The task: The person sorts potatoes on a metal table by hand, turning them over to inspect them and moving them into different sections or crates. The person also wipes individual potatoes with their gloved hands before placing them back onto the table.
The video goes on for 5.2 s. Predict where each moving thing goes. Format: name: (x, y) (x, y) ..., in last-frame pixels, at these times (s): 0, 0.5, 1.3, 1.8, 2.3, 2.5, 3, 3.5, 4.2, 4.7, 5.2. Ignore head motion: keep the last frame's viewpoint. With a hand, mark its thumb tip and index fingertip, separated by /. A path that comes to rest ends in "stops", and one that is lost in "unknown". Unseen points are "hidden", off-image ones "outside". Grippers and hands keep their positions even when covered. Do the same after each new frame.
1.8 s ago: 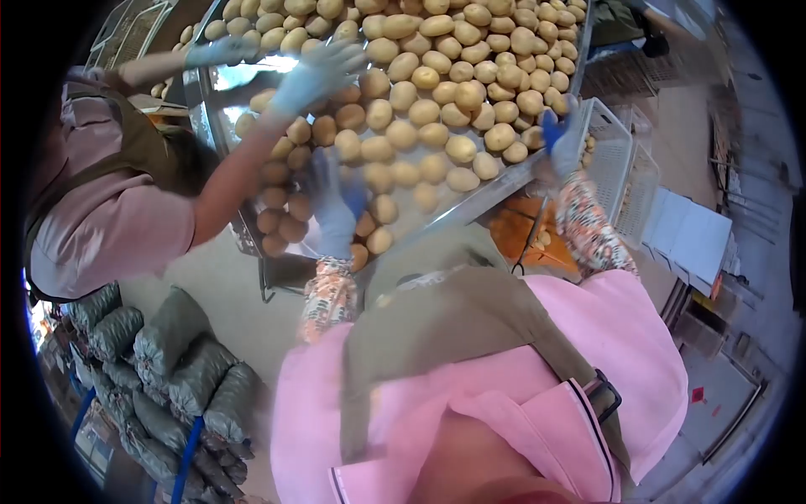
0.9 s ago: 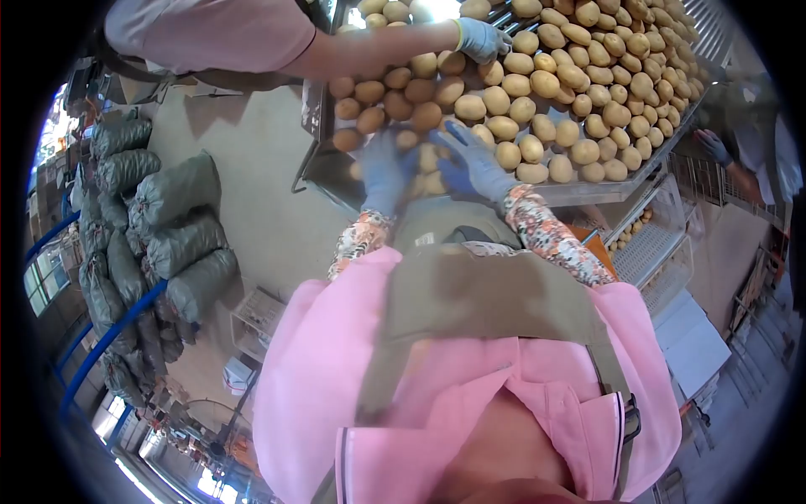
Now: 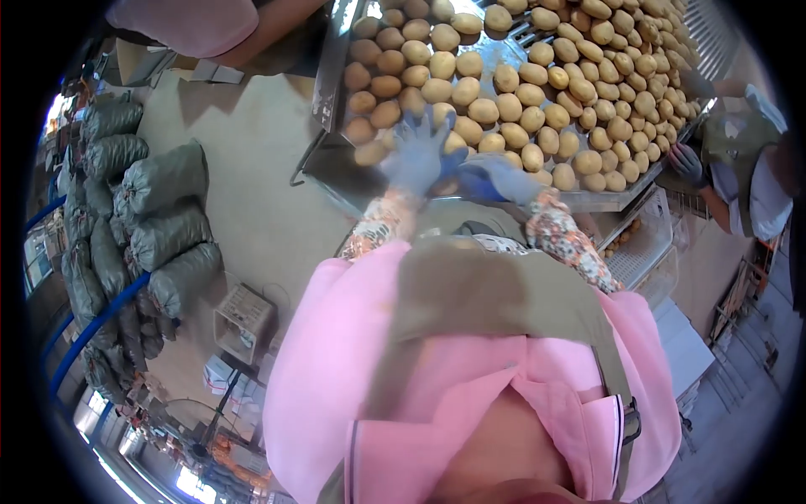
yellow potato: hidden hidden (440, 158) (449, 165) (456, 163) (459, 170) (448, 185) hidden hidden hidden hidden
left hand: (457, 148)/(451, 116) (366, 185)/(345, 166) (432, 136)/(413, 116) (466, 168)/(447, 144) (470, 175)/(456, 144) (471, 182)/(475, 151) (446, 173)/(457, 164) (452, 165)/(450, 147) (415, 125)/(398, 103) (394, 139)/(368, 118) (382, 179)/(352, 160)
right hand: (465, 179)/(461, 169) (443, 195)/(428, 181) (460, 190)/(451, 168) (468, 187)/(450, 160) (488, 157)/(457, 147) (492, 165)/(456, 154) (466, 183)/(435, 172) (460, 185)/(449, 162) (440, 169)/(427, 154) (425, 199)/(414, 186) (481, 176)/(470, 161)

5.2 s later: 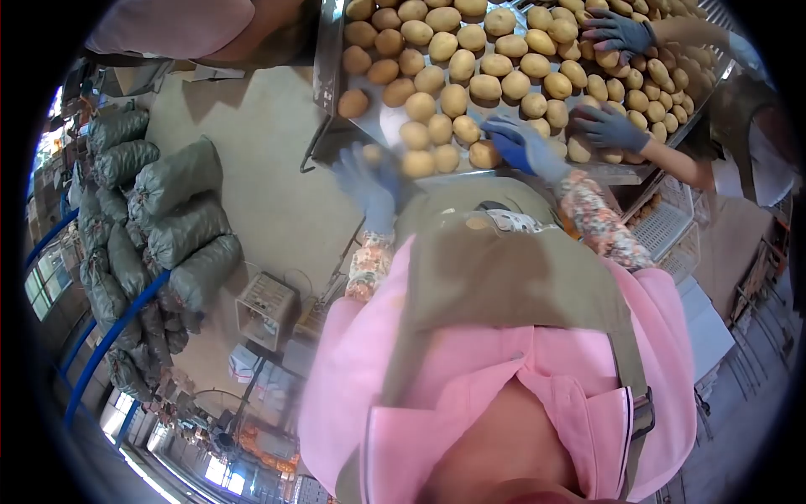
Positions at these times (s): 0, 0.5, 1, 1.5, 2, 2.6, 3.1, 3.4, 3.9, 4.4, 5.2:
left hand: (391, 158)/(359, 142) (404, 160)/(382, 139) (438, 96)/(413, 69) (450, 142)/(447, 112) (630, 281)/(660, 269) (573, 187)/(593, 160) (643, 260)/(694, 221) (681, 331)/(741, 305) (435, 139)/(411, 112) (396, 128)/(371, 108) (417, 103)/(390, 84)
right hand: (492, 150)/(479, 135) (539, 133)/(536, 104) (502, 132)/(490, 121) (488, 144)/(495, 112) (517, 147)/(520, 127) (517, 129)/(522, 109) (521, 129)/(524, 113) (522, 133)/(524, 120) (468, 148)/(465, 138) (450, 169)/(439, 148) (440, 146)/(427, 131)

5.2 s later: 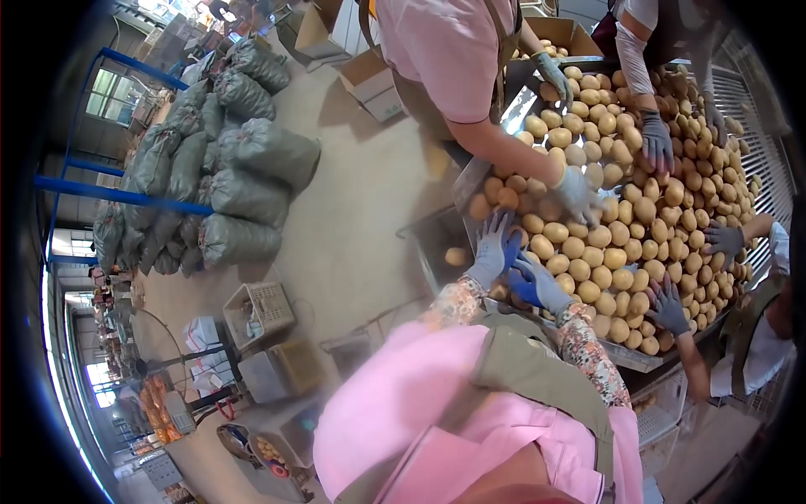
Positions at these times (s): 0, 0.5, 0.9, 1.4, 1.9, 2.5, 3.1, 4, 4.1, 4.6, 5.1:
left hand: (517, 240)/(506, 214) (499, 248)/(490, 223) (494, 270)/(488, 240) (499, 272)/(495, 240) (509, 241)/(502, 214) (519, 235)/(512, 210) (505, 246)/(498, 219) (504, 247)/(497, 216) (492, 268)/(490, 235) (531, 218)/(525, 191) (502, 275)/(499, 242)
right hand: (518, 280)/(514, 264) (519, 301)/(514, 286) (563, 298)/(560, 281) (540, 291)/(529, 279) (503, 295)/(501, 275) (515, 285)/(512, 267) (540, 297)/(538, 279) (528, 280)/(520, 264) (564, 284)/(562, 264) (532, 271)/(525, 260) (562, 233)/(567, 217)

